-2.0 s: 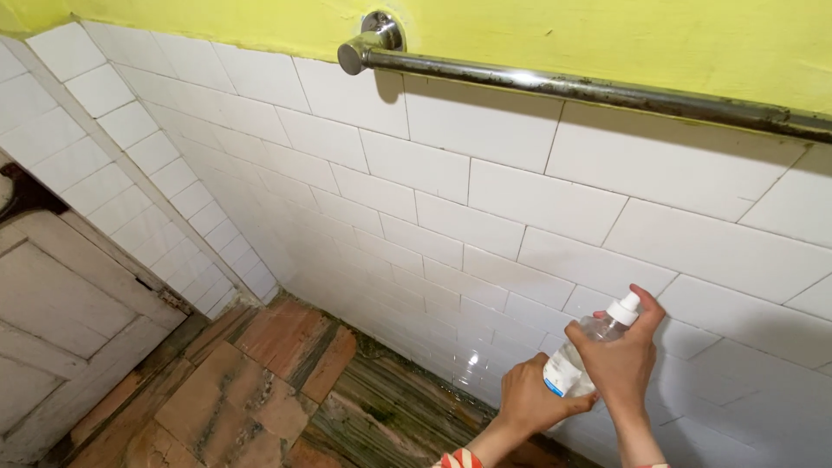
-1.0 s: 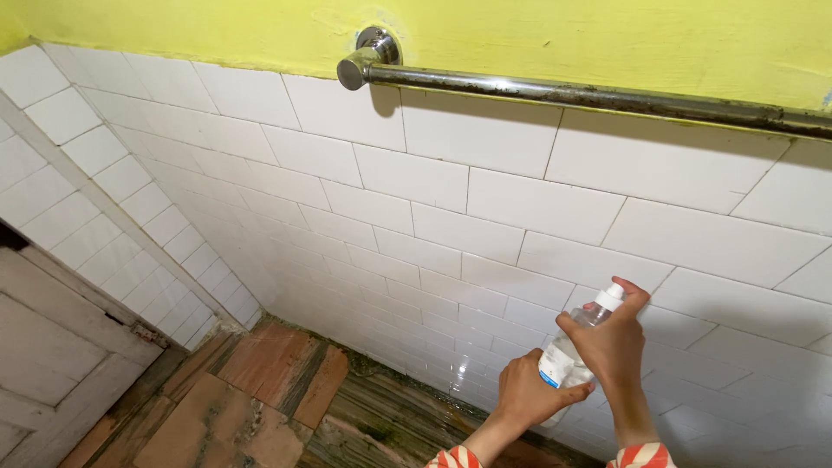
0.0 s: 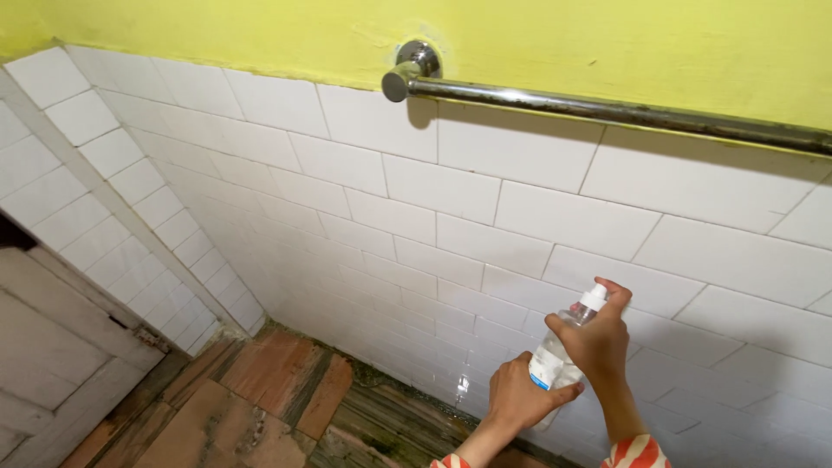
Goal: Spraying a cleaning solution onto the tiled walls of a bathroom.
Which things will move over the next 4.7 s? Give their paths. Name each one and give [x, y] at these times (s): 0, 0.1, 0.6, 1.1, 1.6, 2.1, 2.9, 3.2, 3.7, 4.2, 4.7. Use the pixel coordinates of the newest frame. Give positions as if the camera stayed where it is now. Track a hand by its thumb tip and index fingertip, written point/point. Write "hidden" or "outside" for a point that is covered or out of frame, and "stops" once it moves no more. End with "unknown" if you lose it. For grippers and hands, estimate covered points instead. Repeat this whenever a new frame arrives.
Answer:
clear spray bottle with white pump: [559, 351] [553, 350] [537, 345] [530, 334] [532, 322] [529, 326] [496, 319] [479, 314] [460, 309] [437, 310] [432, 318]
left hand: [579, 390]/[544, 376] [575, 390]/[540, 379] [560, 382]/[525, 373] [555, 372]/[520, 363] [562, 356]/[528, 353] [558, 360]/[520, 358] [514, 357]/[480, 349] [494, 350]/[469, 341] [469, 343]/[450, 333] [437, 344]/[417, 327] [432, 355]/[415, 332]
right hand: [551, 319]/[602, 283] [543, 318]/[593, 281] [525, 313]/[571, 271] [518, 305]/[558, 263] [518, 295]/[553, 248] [517, 300]/[550, 256] [487, 292]/[528, 256] [474, 287]/[515, 254] [454, 281]/[496, 250] [490, 254]/[466, 253] [471, 261]/[449, 283]

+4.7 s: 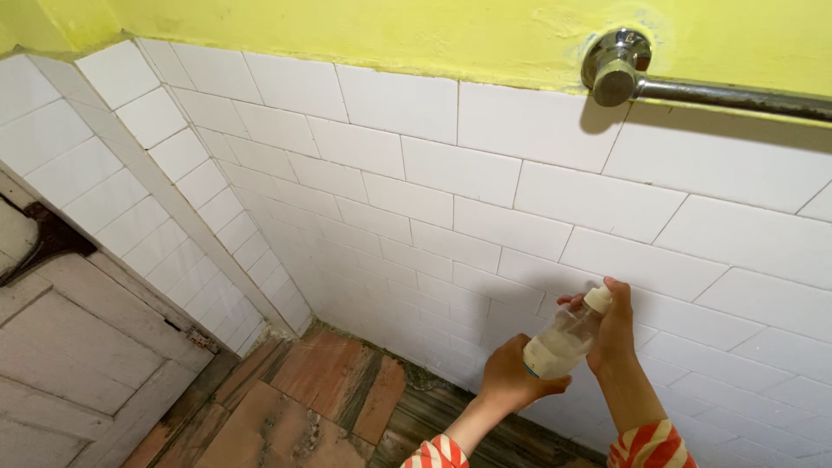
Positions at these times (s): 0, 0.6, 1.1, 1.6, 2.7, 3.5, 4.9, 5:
clear spray bottle with white pump: [562, 342] [559, 324] [545, 304] [517, 298] [447, 280] [442, 290] [441, 273] [432, 273]
left hand: [568, 384]/[535, 356] [574, 364]/[540, 342] [563, 338]/[526, 321] [536, 328]/[503, 310] [452, 311]/[434, 299] [445, 325]/[430, 310] [447, 303]/[430, 291] [436, 303]/[422, 291]
right hand: [610, 280]/[579, 303] [594, 256]/[574, 275] [571, 236]/[552, 258] [541, 231]/[525, 251] [485, 221]/[466, 231] [479, 234]/[459, 247] [475, 217]/[456, 232] [468, 216]/[448, 229]

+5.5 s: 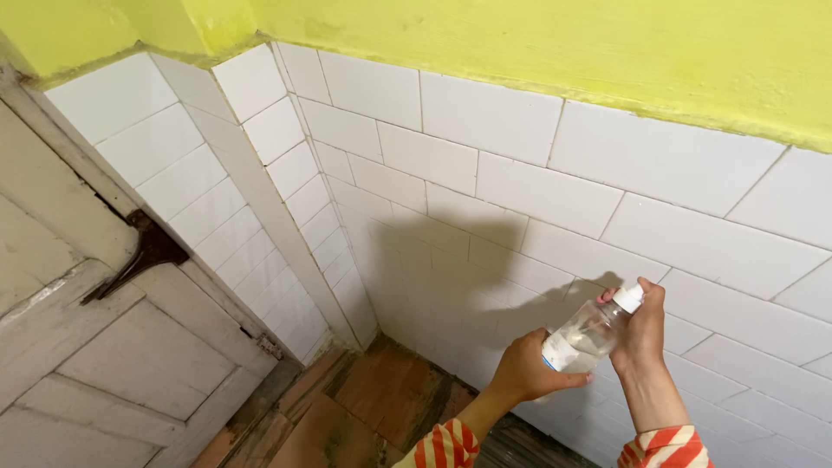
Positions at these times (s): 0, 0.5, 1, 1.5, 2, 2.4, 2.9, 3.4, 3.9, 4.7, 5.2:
clear spray bottle with white pump: [582, 339] [541, 332] [505, 317] [486, 318] [493, 302] [508, 306] [489, 301] [464, 288] [451, 289] [402, 263] [389, 253]
left hand: [587, 381]/[559, 351] [547, 374]/[522, 343] [511, 357]/[492, 329] [504, 350]/[494, 323] [510, 339]/[504, 301] [524, 342]/[516, 318] [501, 339]/[494, 324] [473, 326]/[472, 307] [457, 326]/[454, 315] [410, 293]/[414, 285] [399, 283]/[402, 276]
right hand: [645, 282]/[615, 292] [598, 273]/[571, 287] [556, 255]/[533, 272] [513, 244]/[517, 236] [472, 289]/[524, 222] [488, 284]/[533, 220] [475, 277]/[515, 238] [453, 262]/[496, 227] [443, 263]/[485, 234] [393, 238]/[428, 203] [378, 228]/[411, 192]

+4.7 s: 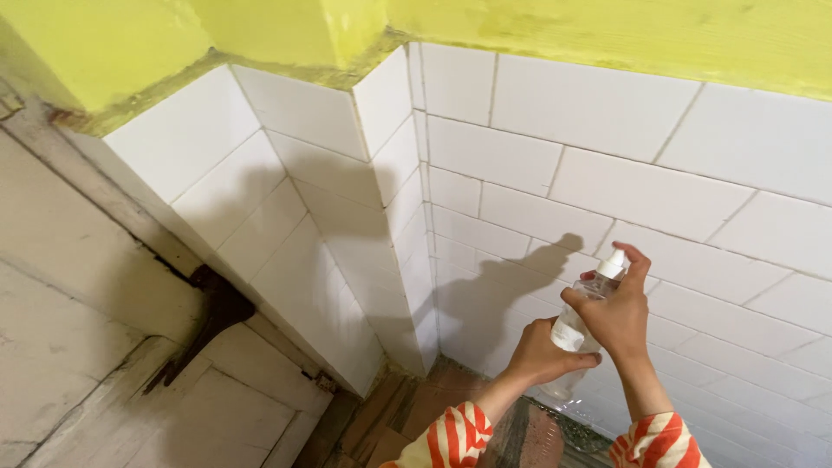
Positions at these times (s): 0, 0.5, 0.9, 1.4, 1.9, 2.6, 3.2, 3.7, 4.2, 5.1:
clear spray bottle with white pump: [578, 322] [558, 309] [534, 297] [503, 277] [495, 278] [471, 261] [441, 267] [426, 266] [441, 253] [495, 269]
left hand: [596, 363]/[584, 344] [577, 348]/[567, 334] [558, 330]/[547, 318] [529, 304]/[518, 295] [520, 304]/[508, 293] [486, 294]/[475, 280] [452, 297]/[445, 277] [439, 292]/[430, 274] [452, 280]/[443, 262] [499, 302]/[497, 275]
right hand: [568, 292]/[618, 247] [545, 280]/[590, 233] [518, 269]/[555, 220] [484, 256]/[507, 203] [475, 257]/[498, 203] [490, 199]/[482, 191] [458, 204]/[439, 230] [436, 210]/[424, 233] [456, 195]/[444, 214] [527, 213]/[504, 234]

